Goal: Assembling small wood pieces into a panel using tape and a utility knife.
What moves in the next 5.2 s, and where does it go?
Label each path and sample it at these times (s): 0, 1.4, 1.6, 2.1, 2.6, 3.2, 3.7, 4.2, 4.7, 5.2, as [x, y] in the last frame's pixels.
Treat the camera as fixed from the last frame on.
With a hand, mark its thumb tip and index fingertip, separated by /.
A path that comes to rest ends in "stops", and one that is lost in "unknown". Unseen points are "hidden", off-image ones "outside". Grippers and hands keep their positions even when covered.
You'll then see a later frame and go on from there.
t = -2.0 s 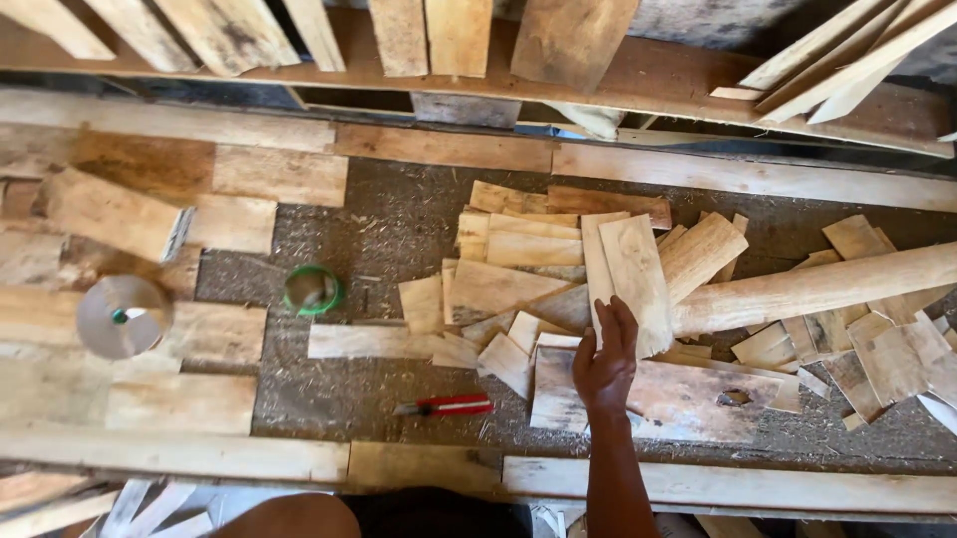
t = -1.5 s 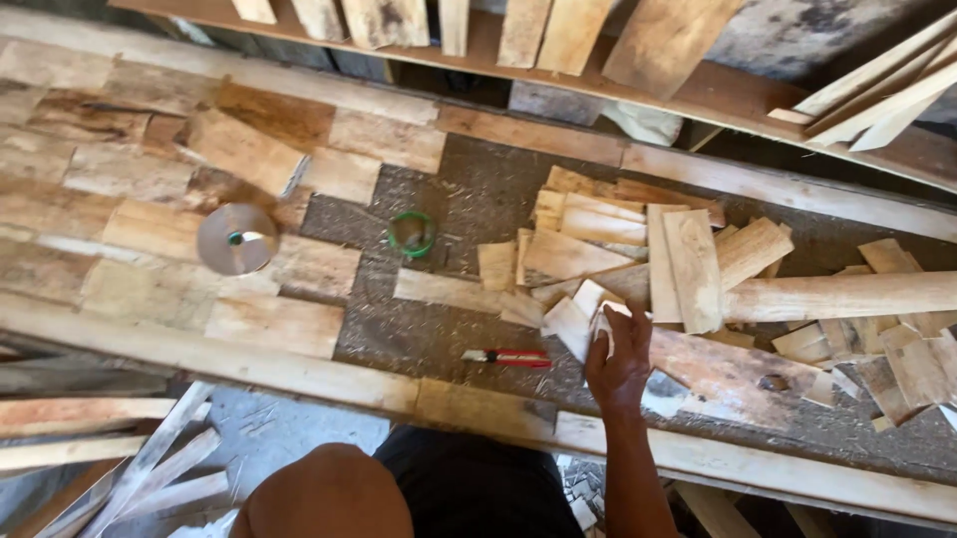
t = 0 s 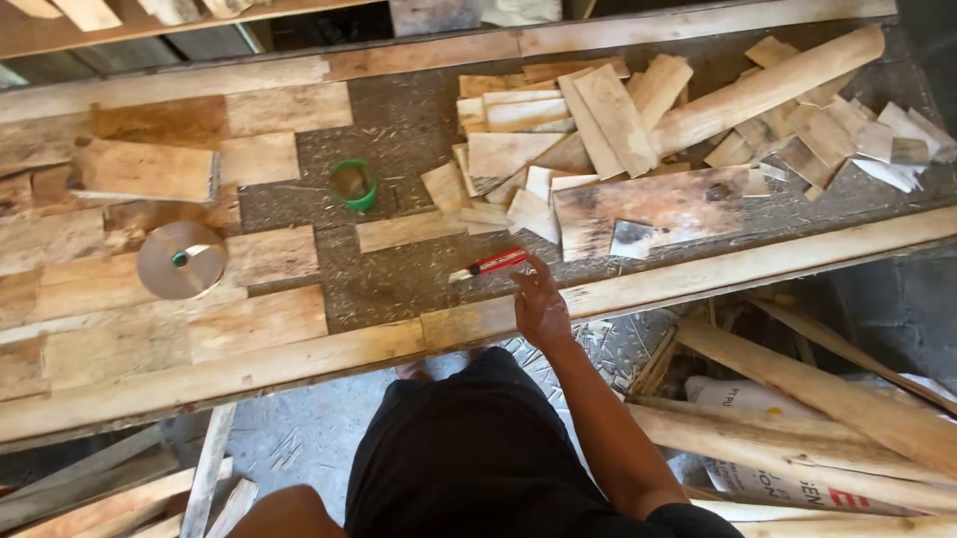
yellowish rectangular wood piece: [145, 170] [145, 170] [145, 170] [145, 170] [145, 170] [136, 150] [106, 135] [234, 266] [264, 246] [230, 195]
pile of wood offcuts: [531, 149] [531, 149] [531, 149] [531, 149] [531, 149] [531, 149] [531, 149] [507, 159] [520, 170] [554, 188]
left hand: [153, 441]/[167, 346] [444, 349]/[439, 345] [432, 346]/[423, 346] [246, 229]/[245, 223] [217, 166]/[210, 135] [198, 176]/[201, 125] [213, 171]/[171, 109] [301, 265]/[214, 244] [327, 251]/[240, 223] [301, 196]/[170, 166]
right hand: [522, 294]/[513, 273] [630, 231]/[630, 186] [620, 222]/[636, 178] [495, 281]/[489, 245] [478, 292]/[479, 258] [473, 299]/[476, 267] [477, 199]/[480, 167] [452, 132]/[467, 89] [463, 146]/[474, 101] [490, 160]/[501, 117]

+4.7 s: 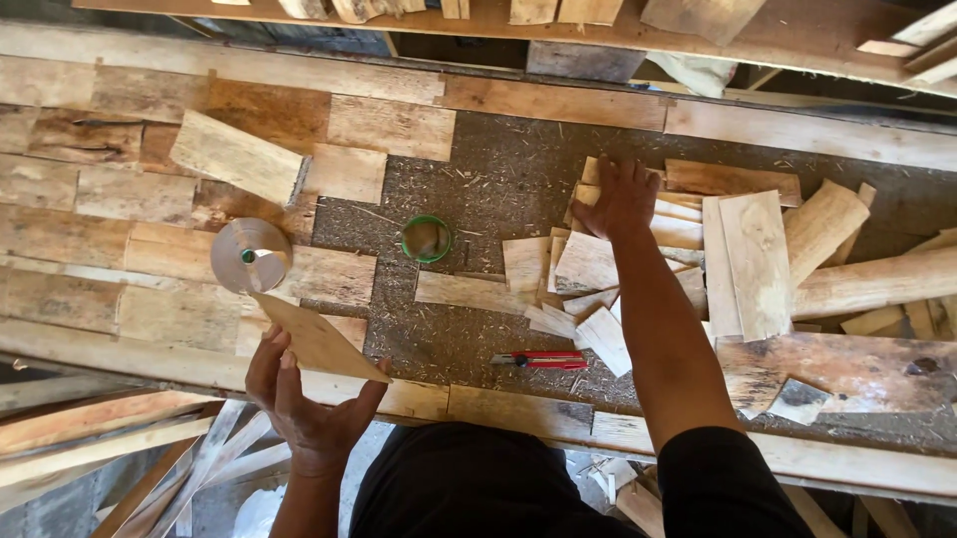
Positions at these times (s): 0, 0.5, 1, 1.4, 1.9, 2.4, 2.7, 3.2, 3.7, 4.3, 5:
yellowish rectangular wood piece: [318, 339] [298, 297] [442, 221] [519, 176] [549, 141] [538, 136] stops
pile of wood offcuts: [628, 247] [658, 279] [672, 260] stops
left hand: [383, 361]/[292, 356] [369, 327]/[228, 296] [403, 248]/[325, 162] [430, 182]/[419, 138] [441, 162]/[451, 139] [450, 164]/[464, 136] [449, 166]/[466, 139] [444, 167]/[465, 140] [441, 166]/[464, 140] [444, 162]/[464, 144] [459, 148]/[479, 125]
right hand: [574, 204]/[606, 154] [598, 229]/[630, 183] [575, 219]/[528, 209] [578, 203]/[594, 178] [591, 165]/[619, 131] [581, 156]/[607, 126] [583, 163]/[610, 134] [560, 165]/[603, 133] [581, 171]/[601, 133] [589, 170]/[599, 132] [583, 166]/[603, 117]

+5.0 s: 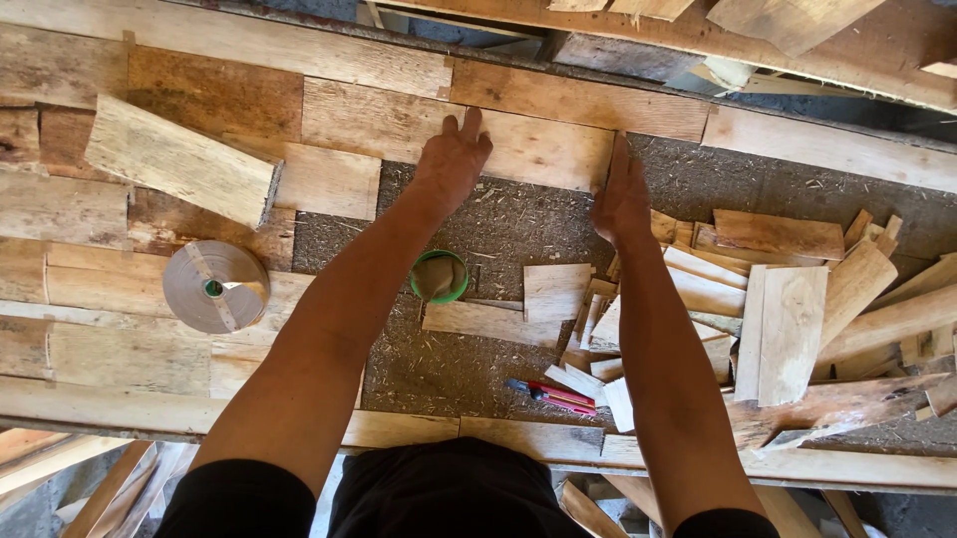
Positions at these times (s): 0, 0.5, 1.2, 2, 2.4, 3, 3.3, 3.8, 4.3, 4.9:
yellowish rectangular wood piece: [543, 151] [535, 148] [542, 143] [535, 132] stops
pale speckled rectangular wood piece: [181, 160] [181, 160] [181, 160] [181, 160] [181, 160] [181, 160] [181, 160] [141, 129] [163, 156] [441, 186]
left hand: [456, 162]/[479, 133] [460, 157]/[482, 134] [458, 154]/[480, 132] [355, 272]/[350, 266] [402, 385]/[396, 385] [285, 253]/[285, 237] [264, 172]/[259, 129] [241, 175]/[255, 117] [213, 164]/[78, 97] [353, 216]/[292, 123]
right hand: [599, 187]/[628, 132] [595, 184]/[607, 117] [608, 184]/[606, 150] [593, 308]/[596, 301] [554, 371]/[549, 363] [549, 387]/[544, 376] [532, 405]/[529, 391] [509, 412]/[506, 399] [508, 357]/[508, 347] [558, 209]/[564, 179]

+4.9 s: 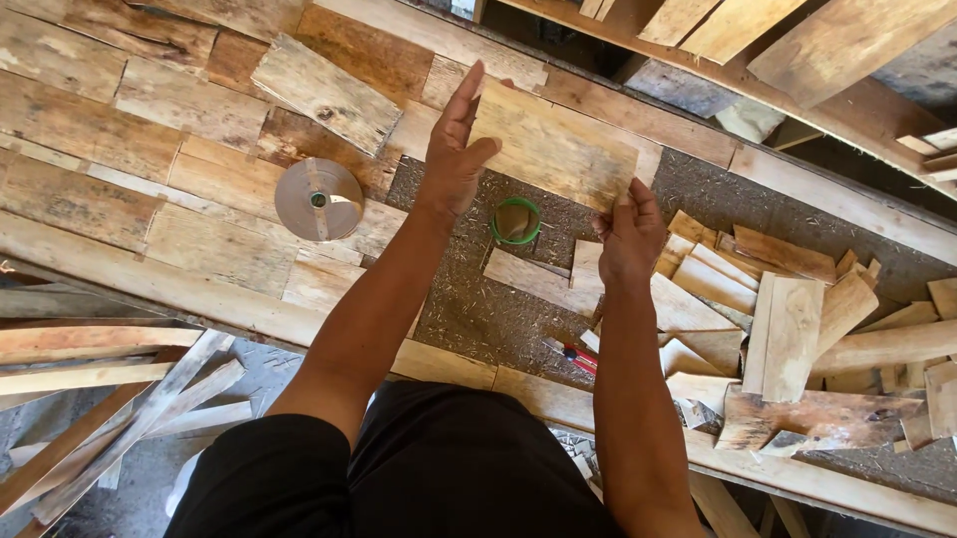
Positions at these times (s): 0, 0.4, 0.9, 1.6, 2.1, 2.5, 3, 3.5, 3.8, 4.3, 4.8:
pale speckled rectangular wood piece: [555, 146] [575, 173] [543, 179] [538, 176] [536, 175] stops
left hand: [496, 144]/[481, 65] [455, 169]/[465, 148] [464, 164]/[476, 134] [470, 171]/[481, 141] [474, 184]/[483, 140] [474, 185]/[482, 141] [465, 172]/[475, 139] [468, 171]/[480, 141] [475, 186]/[479, 140] stops
right hand: [623, 196]/[629, 179] [628, 210]/[635, 202] [596, 208]/[603, 201] [588, 210]/[597, 202] [582, 209]/[595, 196] [578, 212]/[591, 194] stops

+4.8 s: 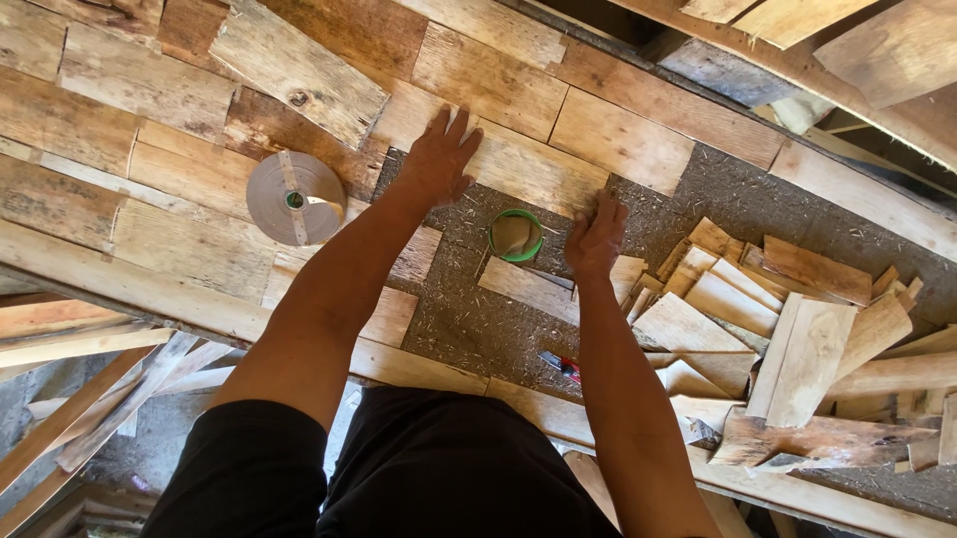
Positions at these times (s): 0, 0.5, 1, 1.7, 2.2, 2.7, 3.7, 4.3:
red utility knife: [562, 365] [562, 365] [573, 376] [543, 379] [483, 382] [458, 374] [345, 319] [354, 303]
left hand: [470, 181]/[478, 126] [474, 176]/[481, 118] [467, 206]/[444, 159] [300, 283]/[299, 276] [365, 246]/[354, 235] [352, 265]/[359, 265] [353, 317]/[341, 278] [354, 321]/[341, 280]
right hand: [583, 214]/[601, 190] [608, 268]/[624, 247] [575, 377]/[583, 356] [546, 375]/[555, 356] [491, 376]/[497, 354] [462, 368]/[471, 344] [372, 308]/[363, 301] [380, 295]/[372, 287]

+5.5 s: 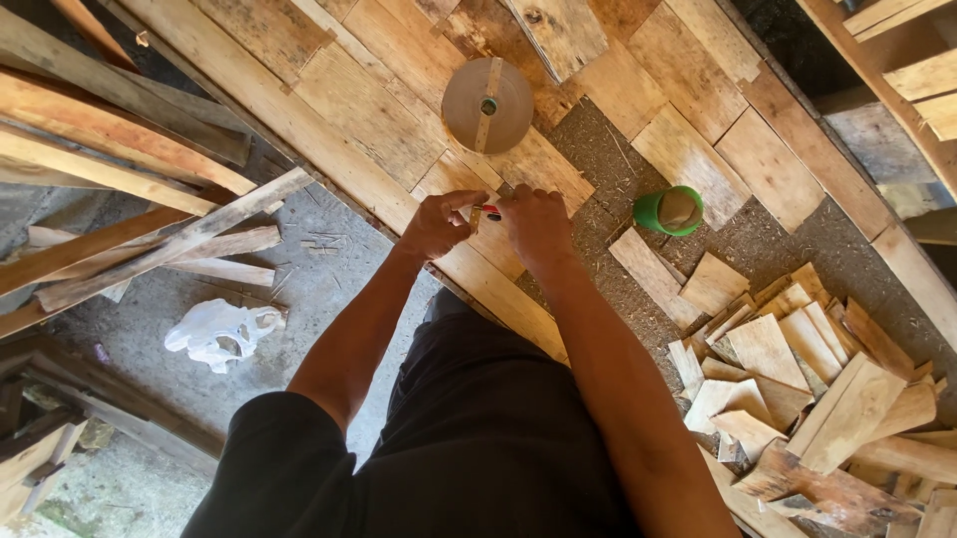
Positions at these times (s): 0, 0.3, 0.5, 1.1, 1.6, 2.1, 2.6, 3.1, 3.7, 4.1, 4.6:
red utility knife: [492, 211] [491, 211] [500, 213] [502, 213] [500, 218] [543, 255] [542, 265] stops
short strip of brown tape: [474, 218] [476, 218] [480, 215] [480, 210] [488, 207] [484, 215] [527, 254] [579, 260] [634, 274] [643, 271] [643, 259]
left hand: [472, 230]/[485, 194] [475, 230]/[486, 191] [473, 230]/[488, 192] [475, 228]/[486, 182] [483, 223]/[496, 178] [488, 224]/[483, 176] [526, 232]/[525, 229] [576, 252]/[571, 258] [623, 250]/[621, 246] [637, 261]/[621, 223] [653, 247]/[648, 198]
right hand: [512, 223]/[505, 213] [513, 220]/[507, 211] [527, 223]/[513, 213] [529, 224]/[516, 210] [524, 233]/[517, 218] [555, 264]/[556, 257] [559, 266]/[561, 260] [588, 271]/[579, 270] [645, 286]/[649, 285] [661, 287]/[673, 282] [656, 262]/[652, 260]

